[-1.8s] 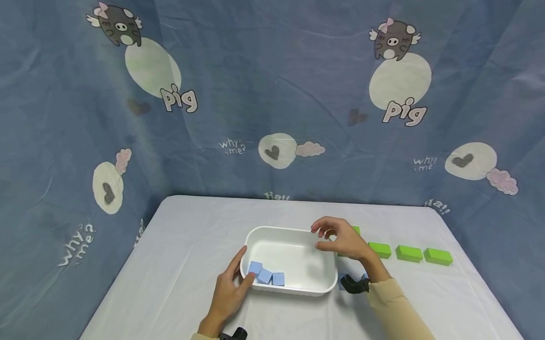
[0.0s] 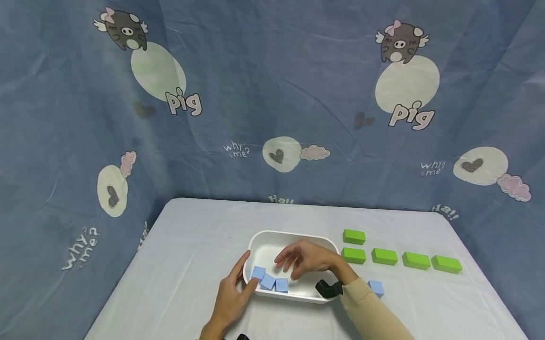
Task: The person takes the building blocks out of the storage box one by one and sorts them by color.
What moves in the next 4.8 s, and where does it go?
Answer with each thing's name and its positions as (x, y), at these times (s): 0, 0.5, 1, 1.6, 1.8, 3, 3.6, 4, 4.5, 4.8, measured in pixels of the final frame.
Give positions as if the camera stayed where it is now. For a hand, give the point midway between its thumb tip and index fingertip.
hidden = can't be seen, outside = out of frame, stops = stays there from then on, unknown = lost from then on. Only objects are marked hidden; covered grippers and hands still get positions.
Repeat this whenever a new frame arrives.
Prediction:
light blue cube block: (282, 285) (283, 286) (288, 286) (290, 281) (290, 277) (343, 241) (380, 253) (398, 262) (403, 278) (404, 285)
right hand: (276, 270) (278, 281) (282, 287) (284, 282) (284, 276) (334, 241) (369, 253) (386, 261) (392, 276) (392, 282)

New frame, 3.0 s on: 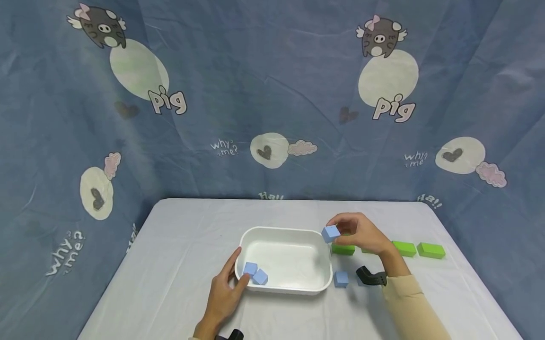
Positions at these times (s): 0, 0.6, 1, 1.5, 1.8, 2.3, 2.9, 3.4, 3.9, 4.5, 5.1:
light blue cube block: (330, 233) (366, 244) (384, 251) (389, 266) (390, 273) (390, 278) stops
right hand: (322, 235) (357, 244) (373, 251) (379, 266) (380, 271) (379, 277) (378, 255) (357, 243) (326, 236) (297, 230) (278, 232)

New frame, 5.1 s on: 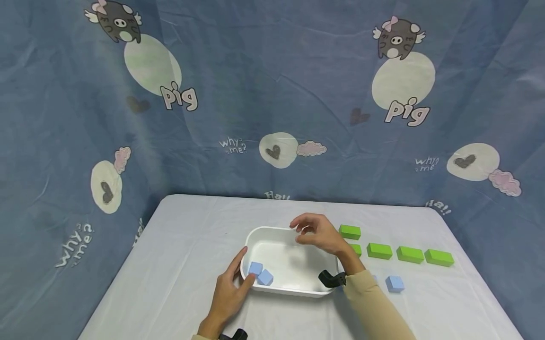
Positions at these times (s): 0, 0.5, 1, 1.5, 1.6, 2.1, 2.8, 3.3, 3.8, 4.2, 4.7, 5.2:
light blue cube block: (266, 278) (266, 278) (266, 278) (266, 278) (266, 278) (269, 278) (271, 272) (276, 254) (293, 239) (310, 238) (332, 238) (359, 240)
right hand: (285, 232) (271, 242) (261, 252) (259, 262) (259, 267) (262, 280) (263, 274) (267, 256) (284, 240) (300, 239) (321, 239) (348, 241)

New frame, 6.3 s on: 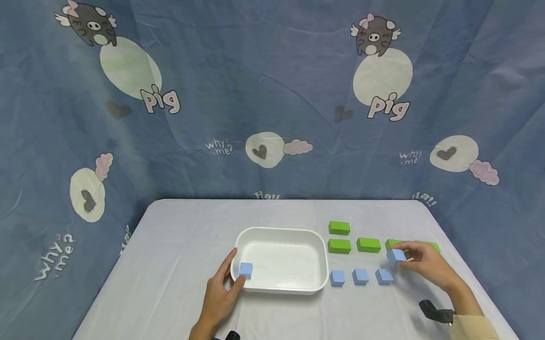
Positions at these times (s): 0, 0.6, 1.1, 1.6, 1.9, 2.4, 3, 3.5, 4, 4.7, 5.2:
light blue cube block: (396, 257) (405, 272) (406, 277) stops
right hand: (384, 254) (393, 270) (394, 275) (395, 270) (398, 260) (382, 247) (355, 236) (327, 227) (302, 222) (277, 221) (261, 226)

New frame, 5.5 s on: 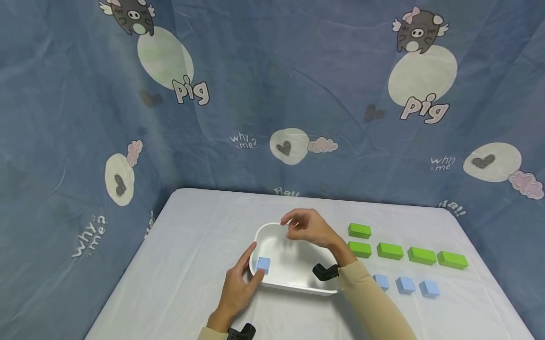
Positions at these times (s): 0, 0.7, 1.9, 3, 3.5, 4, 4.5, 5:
light blue cube block: (263, 264) (263, 264) (267, 271) (272, 254) (281, 243) (297, 230) (322, 228) (365, 226)
right hand: (276, 229) (263, 250) (264, 271) (265, 257) (274, 245) (287, 232) (312, 229) (354, 226)

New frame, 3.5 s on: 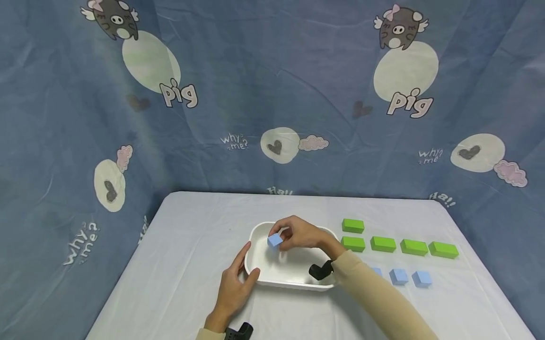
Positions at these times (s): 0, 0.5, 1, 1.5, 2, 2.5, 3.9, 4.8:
light blue cube block: (275, 242) (290, 228) (314, 225) (357, 221) (393, 225) (426, 235) (451, 277) (444, 278)
right hand: (267, 244) (280, 230) (304, 226) (345, 222) (382, 225) (413, 234) (438, 275) (435, 275)

